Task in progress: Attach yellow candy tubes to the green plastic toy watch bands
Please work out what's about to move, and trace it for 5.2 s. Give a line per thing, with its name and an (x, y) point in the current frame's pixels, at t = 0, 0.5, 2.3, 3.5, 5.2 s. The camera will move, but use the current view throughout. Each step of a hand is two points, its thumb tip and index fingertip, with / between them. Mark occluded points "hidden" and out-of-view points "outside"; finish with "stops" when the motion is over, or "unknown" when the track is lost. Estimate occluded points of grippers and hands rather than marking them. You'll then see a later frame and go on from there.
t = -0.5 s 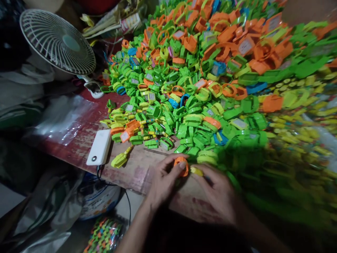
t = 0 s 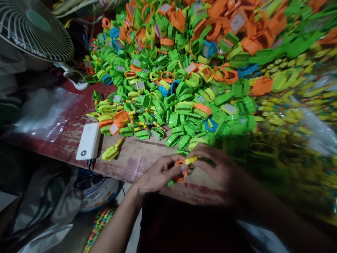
orange toy watch band: (181, 171) (184, 176) (129, 139) stops
yellow candy tube: (192, 160) (195, 165) (139, 134) stops
green toy watch band: (182, 153) (182, 153) (188, 188) (193, 199) hidden
yellow candy tube: hidden hidden (266, 196) (208, 184) hidden
left hand: (190, 167)/(189, 172) (197, 172)/(194, 176) (194, 188)/(195, 179) (205, 206)/(201, 200) (158, 152)/(155, 141)
right hand: (194, 162)/(189, 159) (197, 163)/(192, 164) (254, 204)/(254, 195) (212, 195)/(210, 194) unknown

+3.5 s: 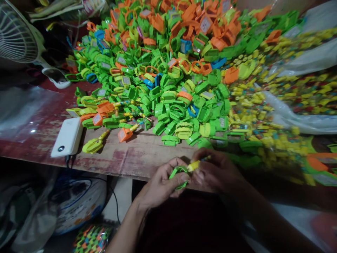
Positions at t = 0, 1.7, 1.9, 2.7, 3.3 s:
green toy watch band: (180, 177) hidden (118, 138) stops
yellow candy tube: (196, 165) hidden (127, 124) stops
green toy watch band: (170, 141) (170, 141) (170, 141) (170, 156) (180, 160)
yellow candy tube: hidden hidden (244, 140) (189, 147) (190, 148)
left hand: (190, 174)/(187, 173) (143, 134)/(139, 122) (173, 144)/(168, 134) (181, 152)/(182, 149) (193, 156)/(190, 151)

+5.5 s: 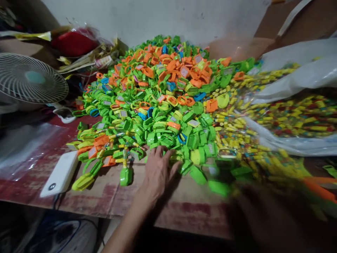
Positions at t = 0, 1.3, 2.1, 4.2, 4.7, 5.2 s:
yellow-green toy watch band: (177, 158) (168, 168) (169, 159) (165, 194) (139, 183) (120, 175)
yellow candy tube: hidden (170, 169) (189, 161) (186, 186) (145, 168) (121, 157)
left hand: (175, 160)/(174, 152) (163, 170)/(165, 154) (171, 168)/(167, 147) (178, 193)/(174, 198) unknown

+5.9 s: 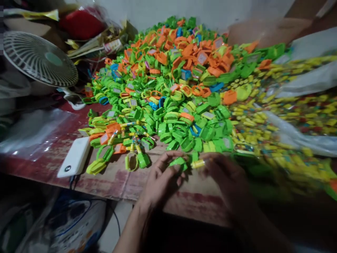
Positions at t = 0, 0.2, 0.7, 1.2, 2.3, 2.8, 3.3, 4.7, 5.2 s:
green toy watch band: (180, 164) (182, 171) (183, 172) (184, 179) (206, 170) (199, 174) (197, 172) (194, 179) (180, 171)
yellow candy tube: (199, 164) (199, 163) (198, 163) (201, 174) hidden hidden hidden hidden hidden
yellow candy tube: hidden hidden hidden hidden hidden hidden hidden (210, 175) (186, 164)
left hand: (183, 165)/(181, 158) (187, 168)/(189, 165) (198, 172)/(194, 167) (200, 179)/(195, 178) (215, 181)/(200, 149) (207, 190)/(202, 180) (218, 171)/(214, 167) (211, 178)/(209, 175) unknown
right hand: (205, 161)/(201, 161) (203, 157)/(200, 162) (203, 161)/(199, 163) (205, 172)/(201, 174) (218, 163)/(205, 158) (235, 175)/(220, 150) (274, 154)/(280, 163) (222, 168)/(221, 176) (275, 166)/(265, 163)

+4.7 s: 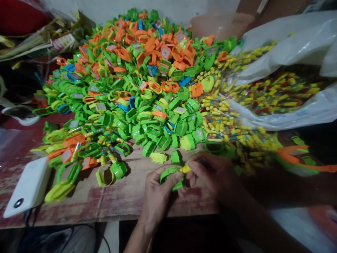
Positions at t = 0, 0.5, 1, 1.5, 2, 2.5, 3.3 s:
green toy watch band: (172, 177) (157, 172) (144, 166) (131, 162) stops
yellow candy tube: (186, 169) (163, 163) (140, 158) (120, 153) stops
yellow-green toy watch band: (158, 157) (158, 157) (158, 157) (163, 166) (167, 176) (167, 178) (148, 180)
yellow candy tube: hidden hidden hidden (188, 164) (179, 163) (179, 165) (159, 163)
right hand: (190, 162)/(191, 170) (236, 149)/(230, 147) (247, 138)/(244, 142) (187, 163)/(190, 165) (181, 156)/(182, 167) (183, 161)/(180, 166) (159, 153)/(166, 169)

